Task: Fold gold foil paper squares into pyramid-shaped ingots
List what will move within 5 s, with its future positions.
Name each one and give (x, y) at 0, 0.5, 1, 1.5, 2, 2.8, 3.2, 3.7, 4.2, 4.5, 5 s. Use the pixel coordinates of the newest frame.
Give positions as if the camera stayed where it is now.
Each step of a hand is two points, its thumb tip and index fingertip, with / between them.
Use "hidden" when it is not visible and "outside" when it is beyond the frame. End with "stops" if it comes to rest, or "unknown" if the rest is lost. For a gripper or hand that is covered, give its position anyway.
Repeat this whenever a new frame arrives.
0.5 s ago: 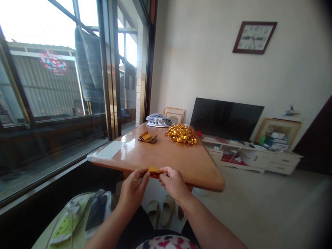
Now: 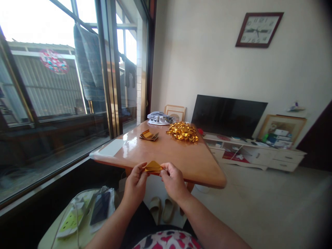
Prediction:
right hand: (163, 171)/(160, 169) (162, 172)/(157, 164) (163, 170)/(158, 163) (164, 171)/(159, 162) (164, 172)/(158, 165) (166, 174)/(161, 173) (165, 175)/(161, 175) (165, 174)/(161, 176) (165, 175)/(162, 176) (164, 175)/(161, 177) (164, 176)/(159, 177)

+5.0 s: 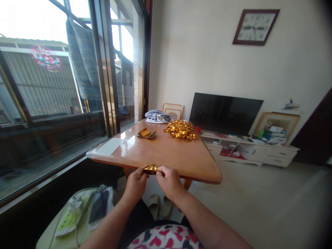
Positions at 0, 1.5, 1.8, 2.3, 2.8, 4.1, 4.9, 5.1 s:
folded gold foil ingot: (150, 169) (156, 171) (153, 171) (152, 177) (152, 171) stops
left hand: (149, 174)/(150, 165) (149, 170)/(151, 173) (147, 169)/(149, 173) (148, 172)/(151, 177) (146, 166)/(146, 167) (149, 170)/(150, 165) (149, 172)/(153, 167) (148, 171)/(152, 167)
right hand: (161, 173)/(156, 175) (165, 169)/(164, 176) (166, 167)/(166, 174) (160, 173)/(160, 173) (160, 172)/(160, 177) (164, 171)/(161, 171) (164, 173)/(160, 175) (164, 173)/(161, 175)

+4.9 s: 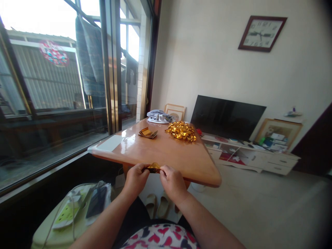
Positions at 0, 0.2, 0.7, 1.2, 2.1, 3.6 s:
folded gold foil ingot: (154, 168) (154, 168) (155, 168) (159, 159) (165, 146) (172, 138)
left hand: (149, 171)/(153, 166) (148, 170)/(152, 166) (149, 170)/(151, 165) (155, 159)/(152, 153) (160, 146)/(162, 147) (162, 139)/(161, 143)
right hand: (164, 172)/(160, 175) (163, 172)/(160, 174) (165, 172)/(162, 173) (170, 159)/(168, 162) (173, 147)/(171, 148) (176, 140)/(177, 141)

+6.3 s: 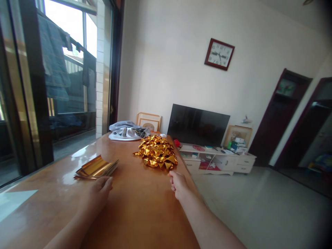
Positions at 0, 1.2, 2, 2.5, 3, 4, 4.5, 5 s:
white-backed gold foil square: hidden (93, 167) (94, 166) (95, 165) (108, 173) (139, 192) (142, 200) (146, 193)
left hand: (114, 179)/(113, 182) (100, 174)/(100, 178) (105, 173)/(102, 176) (101, 171)/(98, 173) unknown

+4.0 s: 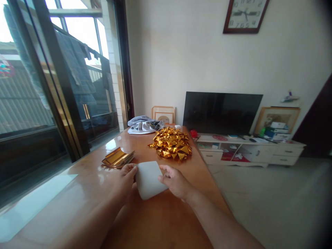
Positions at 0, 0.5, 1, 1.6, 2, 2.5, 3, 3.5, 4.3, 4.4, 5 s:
white-backed gold foil square: (150, 179) (155, 187) (158, 181) stops
left hand: (139, 167)/(138, 168) (147, 176)/(146, 169) (156, 196)/(157, 187) (153, 193)/(154, 197) (154, 192)/(155, 196) (151, 187)/(154, 185) (149, 182)/(151, 182) (150, 192)/(162, 191) (153, 196)/(160, 197) stops
right hand: (158, 176)/(157, 168) (162, 183)/(162, 166) (164, 180)/(163, 178) (167, 179)/(169, 182) (166, 194)/(165, 194) (166, 187)/(170, 193) (166, 186)/(171, 190) (166, 187)/(171, 190) (169, 189)/(172, 191) (170, 190)/(172, 191) (172, 189)/(174, 192)

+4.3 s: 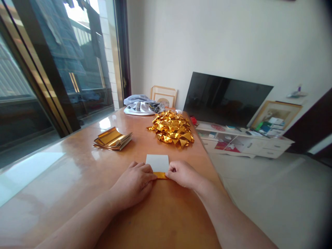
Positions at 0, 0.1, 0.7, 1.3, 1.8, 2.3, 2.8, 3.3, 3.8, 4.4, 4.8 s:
left hand: (152, 182)/(160, 183) (152, 183)/(160, 184) (150, 181)/(159, 184) (148, 181)/(156, 184) (150, 181)/(158, 178) (158, 191)/(163, 182) (159, 192)/(163, 182) (159, 192)/(163, 182) (157, 189)/(157, 188) (146, 182)/(146, 188) (141, 178)/(148, 180)
right hand: (168, 175)/(171, 177) (169, 176)/(171, 177) (171, 175)/(173, 179) (171, 177)/(173, 179) (171, 177)/(173, 179) (171, 176)/(174, 177) (171, 189)/(167, 189) (177, 186)/(179, 191) (166, 188)/(165, 189) (167, 187)/(163, 189) (160, 188)/(154, 187)

